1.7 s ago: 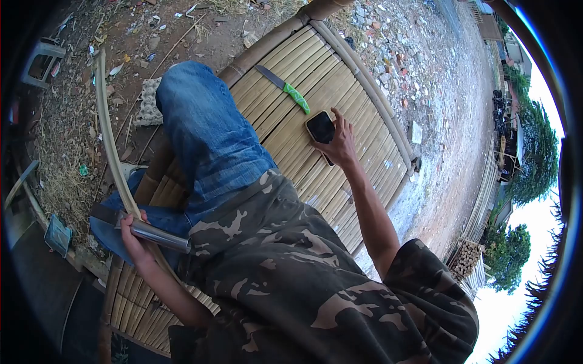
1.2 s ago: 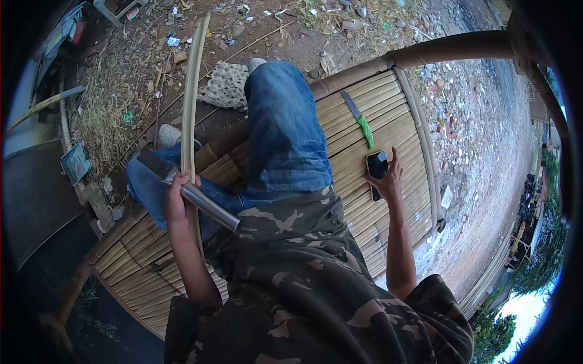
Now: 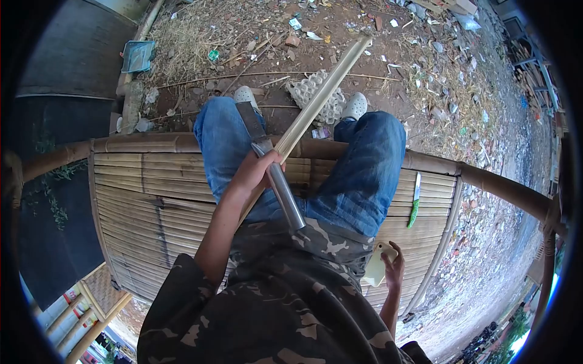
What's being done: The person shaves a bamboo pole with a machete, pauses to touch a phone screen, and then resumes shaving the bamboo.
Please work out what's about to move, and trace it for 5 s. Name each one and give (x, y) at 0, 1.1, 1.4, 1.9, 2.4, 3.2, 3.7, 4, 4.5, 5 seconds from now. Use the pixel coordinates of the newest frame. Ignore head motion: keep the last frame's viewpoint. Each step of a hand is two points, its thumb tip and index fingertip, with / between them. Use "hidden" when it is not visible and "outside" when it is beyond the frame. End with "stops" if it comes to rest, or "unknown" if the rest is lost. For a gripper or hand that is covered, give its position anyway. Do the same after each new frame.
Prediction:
bamboo strip: (296, 132) (287, 148) (293, 154) (296, 150) (291, 155) (294, 157) (290, 160) stops
metal-handled machete: (271, 164) (278, 165) (283, 167) (323, 171) (317, 173) (332, 149) (329, 162) (332, 164) (324, 169) (327, 162)
left hand: (280, 155)/(280, 157) (286, 151)/(288, 149) (291, 157)/(292, 170) (302, 171)/(297, 174) (299, 176)/(297, 173) (299, 181)/(296, 174) (302, 176)/(298, 172) (302, 176)/(298, 173) stops
right hand: (382, 254)/(388, 244) (334, 200)/(355, 174) (302, 198)/(308, 167) (330, 194)/(339, 177) (319, 183)/(323, 169) (330, 160)/(331, 150) (329, 168)/(332, 146) (330, 172)/(337, 154) (327, 179)/(329, 171) (331, 170)/(333, 162)

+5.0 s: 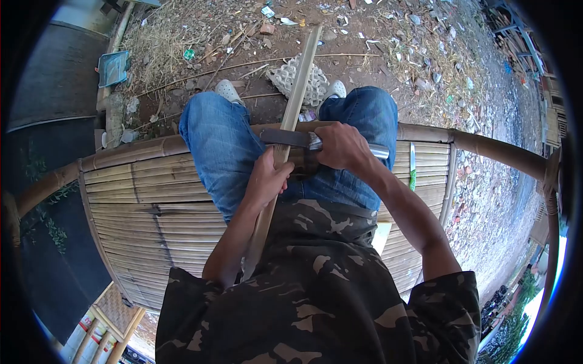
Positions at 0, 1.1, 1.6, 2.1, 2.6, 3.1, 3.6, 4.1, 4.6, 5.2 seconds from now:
metal-handled machete: (319, 142) (319, 132) (319, 131) (315, 145) (317, 136) (317, 133) (320, 120) (323, 119) (322, 126) (315, 136)
right hand: (324, 150)/(325, 142) (325, 144)/(324, 135) (324, 139)/(324, 130) (320, 152)/(317, 140) (323, 146)/(319, 134) (325, 143)/(322, 134) (324, 128)/(322, 118) (327, 126)/(325, 117) (327, 135)/(324, 126) (322, 147)/(312, 130)

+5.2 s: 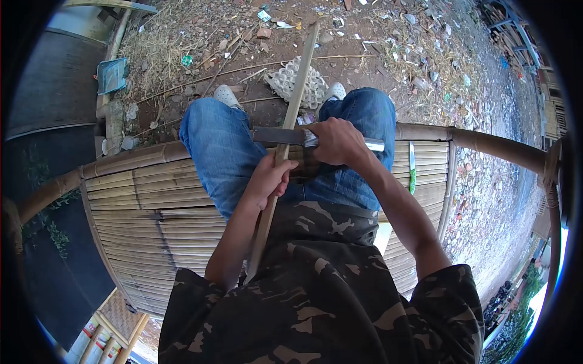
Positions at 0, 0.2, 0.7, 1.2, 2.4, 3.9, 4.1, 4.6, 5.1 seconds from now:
metal-handled machete: (314, 138) (315, 145) (312, 146) (313, 146) (313, 145) (316, 122) (312, 144) (311, 146) (313, 133)
right hand: (321, 149)/(311, 133) (321, 153)/(313, 140) (318, 155)/(316, 144) (319, 156)/(318, 145) (318, 154)/(318, 145) (319, 132)/(319, 122) (317, 151)/(311, 139) (315, 153)/(312, 142) (319, 144)/(314, 132)

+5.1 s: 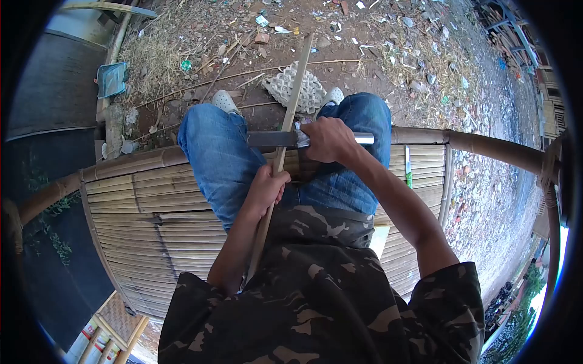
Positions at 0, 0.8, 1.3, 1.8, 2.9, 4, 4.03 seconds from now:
metal-handled machete: (308, 138) (318, 143) (320, 130) (328, 113) (319, 133) (325, 114) (321, 124)
right hand: (313, 149)/(309, 137) (326, 149)/(319, 139) (328, 140)/(321, 131) (331, 123)/(329, 114) (326, 140)/(321, 131) (328, 123)/(326, 115) (327, 128)/(326, 120)

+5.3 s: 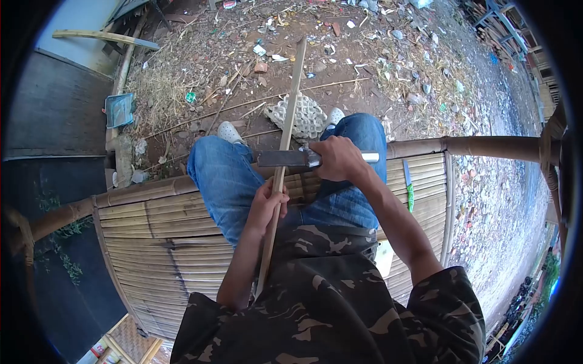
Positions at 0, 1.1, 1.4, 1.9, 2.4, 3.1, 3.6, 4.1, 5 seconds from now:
bamboo strip: (280, 171) (283, 179) stops
metal-handled machete: (315, 158) (323, 131) (323, 141) (319, 123) (318, 121) (319, 133) (322, 116) (319, 113) (323, 105)
left hand: (285, 190)/(286, 187) (290, 204)/(285, 206) (289, 205)/(284, 207) (286, 208)/(286, 204) (286, 209)/(285, 206) (287, 208)/(284, 206) (287, 210)/(288, 203) (286, 209)/(287, 204) (285, 209)/(284, 206)
right hand: (321, 168)/(321, 157) (323, 141)/(323, 133) (325, 148)/(324, 140) (321, 132)/(320, 126) (321, 127)/(321, 122) (321, 141)/(320, 133) (325, 125)/(325, 120) (321, 121)/(320, 115) (324, 114)/(321, 107)

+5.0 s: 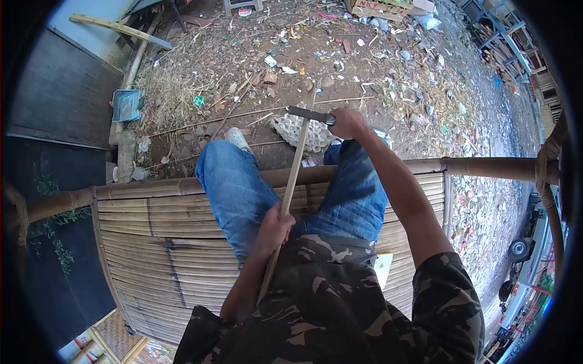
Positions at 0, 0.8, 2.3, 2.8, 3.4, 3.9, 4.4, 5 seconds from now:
metal-handled machete: (333, 120) (325, 151) (348, 107) (325, 170) (322, 165) (317, 180) (319, 185) (322, 167)
left hand: (291, 217)/(290, 214) (292, 217)/(292, 213) (294, 226)/(292, 221) (303, 213)/(294, 210) (297, 208)/(292, 202) stops
right hand: (333, 129)/(331, 122) (327, 160)/(325, 153) (344, 114)/(344, 110) (331, 174)/(328, 166) (326, 174)/(323, 167) (323, 183)/(320, 176) (323, 190)/(320, 182) (329, 176)/(322, 167)

